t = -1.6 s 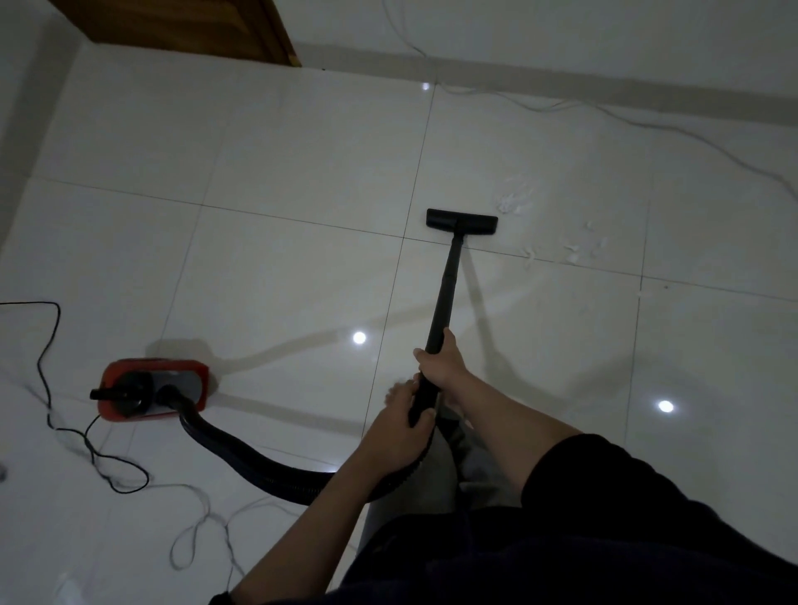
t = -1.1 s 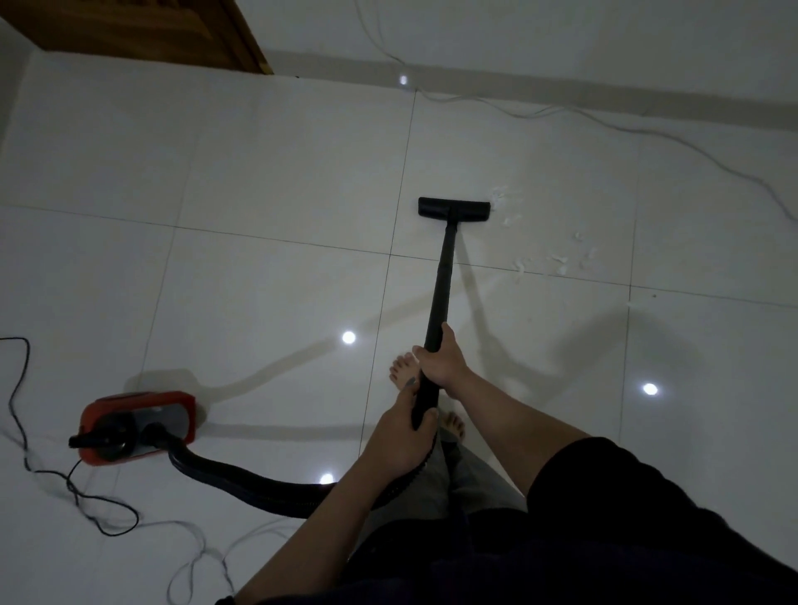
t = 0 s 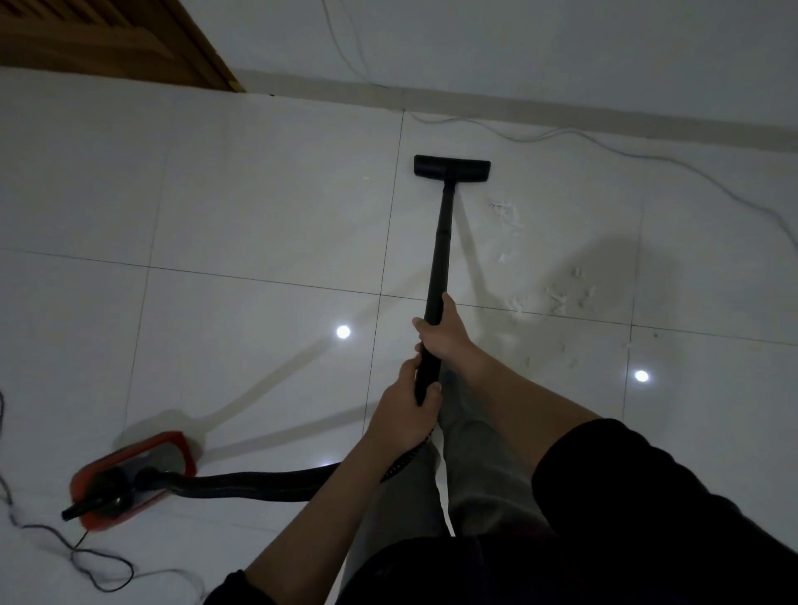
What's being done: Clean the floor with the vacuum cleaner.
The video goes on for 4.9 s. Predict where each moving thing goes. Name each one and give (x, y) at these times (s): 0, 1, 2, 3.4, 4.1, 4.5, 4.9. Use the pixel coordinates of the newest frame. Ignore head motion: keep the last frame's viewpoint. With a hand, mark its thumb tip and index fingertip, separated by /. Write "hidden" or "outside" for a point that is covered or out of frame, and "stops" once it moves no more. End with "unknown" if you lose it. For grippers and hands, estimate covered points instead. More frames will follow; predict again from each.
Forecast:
black vacuum wand with hose and floor nozzle: (439, 274) (455, 202) (522, 225) (550, 415) (561, 546) (546, 594) outside
left hand: (438, 380)/(427, 354) (462, 300)/(449, 280) (550, 317)/(535, 301) (576, 554)/(559, 517) outside outside outside
right hand: (415, 321)/(444, 293) (435, 256)/(458, 232) (506, 269)/(514, 253) (519, 441)/(529, 418) (522, 552)/(531, 519) (511, 600)/(522, 560) outside/(513, 594)

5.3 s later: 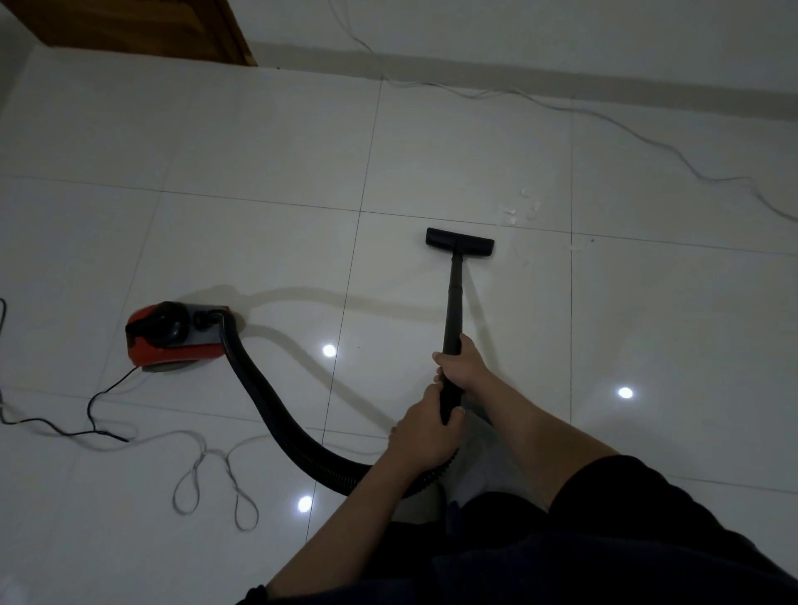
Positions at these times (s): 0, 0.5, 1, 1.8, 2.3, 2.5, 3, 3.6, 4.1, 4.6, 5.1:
black vacuum wand with hose and floor nozzle: (454, 321) (458, 372) (483, 442) (574, 495) (598, 464) (599, 451) (603, 379) (601, 312) (610, 242) (620, 192) (607, 122)
left hand: (464, 405)/(450, 383) (467, 467)/(459, 446) (504, 564)/(497, 538) outside (669, 603)/(640, 572) (659, 575)/(643, 557) (654, 477)/(639, 467) (653, 391)/(628, 376) (662, 306)/(635, 293) (667, 241)/(646, 234) (645, 157)/(622, 154)
right hand: (430, 355)/(447, 338) (438, 408)/(452, 386) (455, 476)/(470, 449) (539, 523)/(544, 492) (565, 492)/(570, 462) (564, 476)/(567, 449) (575, 414)/(578, 395) (575, 351)/(582, 333) (585, 289)/(589, 271) (594, 235)/(598, 222) (584, 164)/(588, 159)

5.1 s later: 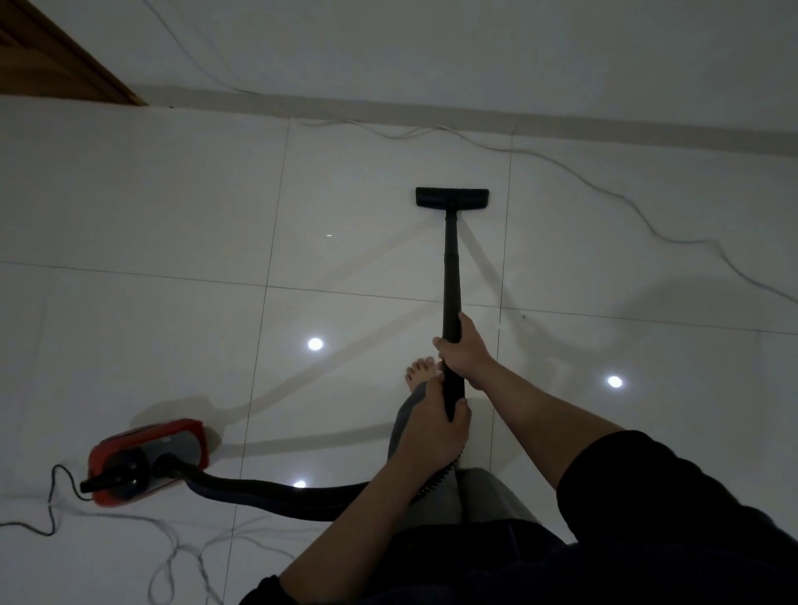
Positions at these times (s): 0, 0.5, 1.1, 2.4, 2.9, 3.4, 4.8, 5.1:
black vacuum wand with hose and floor nozzle: (451, 299) (451, 231) (451, 191) (510, 229) (519, 296) (529, 388) (501, 596) outside
left hand: (461, 396)/(448, 370) (458, 311)/(444, 295) (450, 262)/(442, 255) (528, 304)/(516, 296) (542, 382)/(524, 360) (553, 493)/(531, 461) outside outside
right hand: (432, 340)/(451, 316) (432, 276)/(450, 257) (433, 234)/(449, 219) (496, 266)/(507, 255) (503, 328)/(511, 315) (509, 411)/(517, 393) (479, 594)/(490, 568) outside/(482, 593)

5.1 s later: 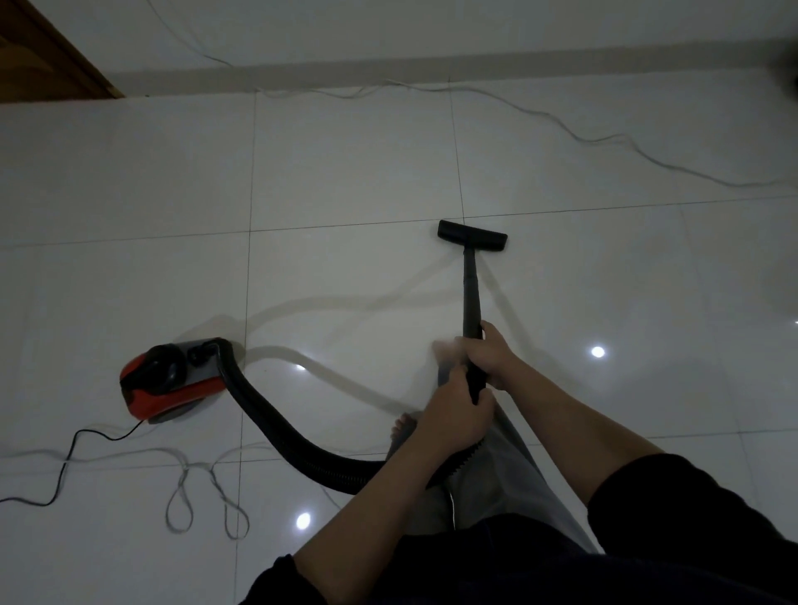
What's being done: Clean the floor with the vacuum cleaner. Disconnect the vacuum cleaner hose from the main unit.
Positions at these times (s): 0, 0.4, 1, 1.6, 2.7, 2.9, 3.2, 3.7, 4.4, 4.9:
black vacuum wand with hose and floor nozzle: (471, 312) (453, 338) (428, 355) (218, 363) (13, 292) outside outside outside outside outside
left hand: (488, 384)/(475, 366) (462, 415)/(448, 394) (413, 429)/(410, 420) (144, 430)/(161, 422) outside outside outside outside outside outside
right hand: (460, 345)/(470, 333) (435, 369)/(446, 358) (398, 372)/(420, 361) (210, 372)/(231, 370) (20, 311)/(60, 313) outside outside outside outside outside

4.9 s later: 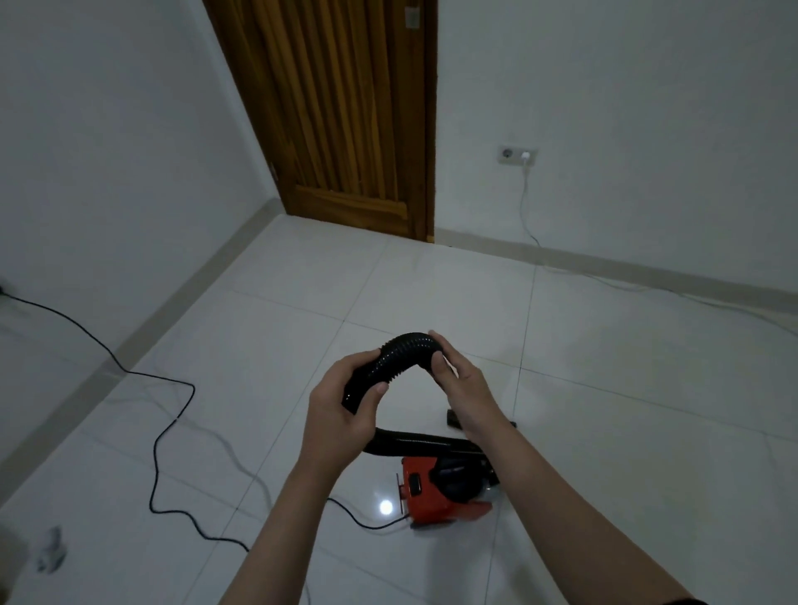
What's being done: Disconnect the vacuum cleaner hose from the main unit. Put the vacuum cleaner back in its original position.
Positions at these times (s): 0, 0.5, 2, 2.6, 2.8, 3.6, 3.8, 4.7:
black vacuum wand with hose and floor nozzle: (428, 358) (447, 376) (477, 443) (498, 409) (497, 410) (511, 413) (496, 410) (486, 374)
left hand: (382, 385)/(380, 353) (396, 360)/(395, 333) (442, 407)/(435, 395) (459, 415)/(430, 401) (461, 410)/(426, 406) (462, 420)/(433, 396) (468, 425)/(432, 403) (454, 426)/(428, 408)
right hand: (427, 353)/(423, 333) (432, 371)/(459, 318) (422, 471)/(482, 411) (447, 415)/(512, 365) (451, 416)/(509, 365) (471, 412)/(528, 398) (462, 413)/(510, 381) (453, 421)/(481, 388)

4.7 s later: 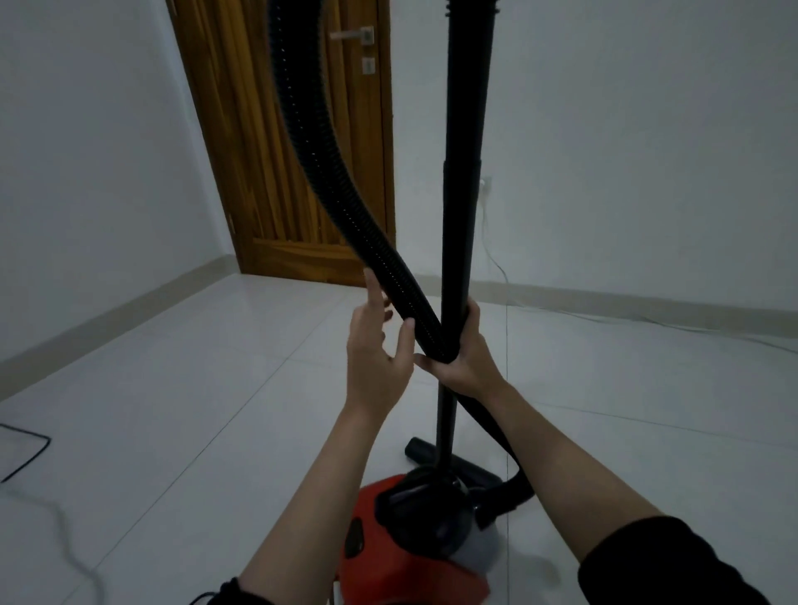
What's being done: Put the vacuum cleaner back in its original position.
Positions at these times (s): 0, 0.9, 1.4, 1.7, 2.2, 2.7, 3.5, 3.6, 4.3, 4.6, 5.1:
black vacuum wand with hose and floor nozzle: (456, 262) (463, 296) (458, 296) (459, 303) (463, 299) (458, 294) (424, 212) (398, 156) outside outside outside
red and black vacuum cleaner body: (418, 534) (418, 534) (418, 534) (418, 534) (418, 534) (418, 534) (357, 499) (319, 447) hidden outside outside
left hand: (412, 317)/(367, 268) (404, 435)/(375, 392) (410, 556)/(347, 523) (403, 559)/(355, 545) (399, 566)/(357, 546) (400, 571)/(350, 532) (371, 487)/(371, 472) (345, 471)/(347, 454) outside (3, 120)/outside (122, 123)/(110, 129)
right hand: (414, 354)/(452, 294) (420, 351)/(477, 281) (415, 350)/(471, 280) (417, 347)/(474, 279) (422, 342)/(477, 276) (418, 341)/(473, 272) (386, 270)/(440, 183) (360, 225)/(416, 128) outside outside outside

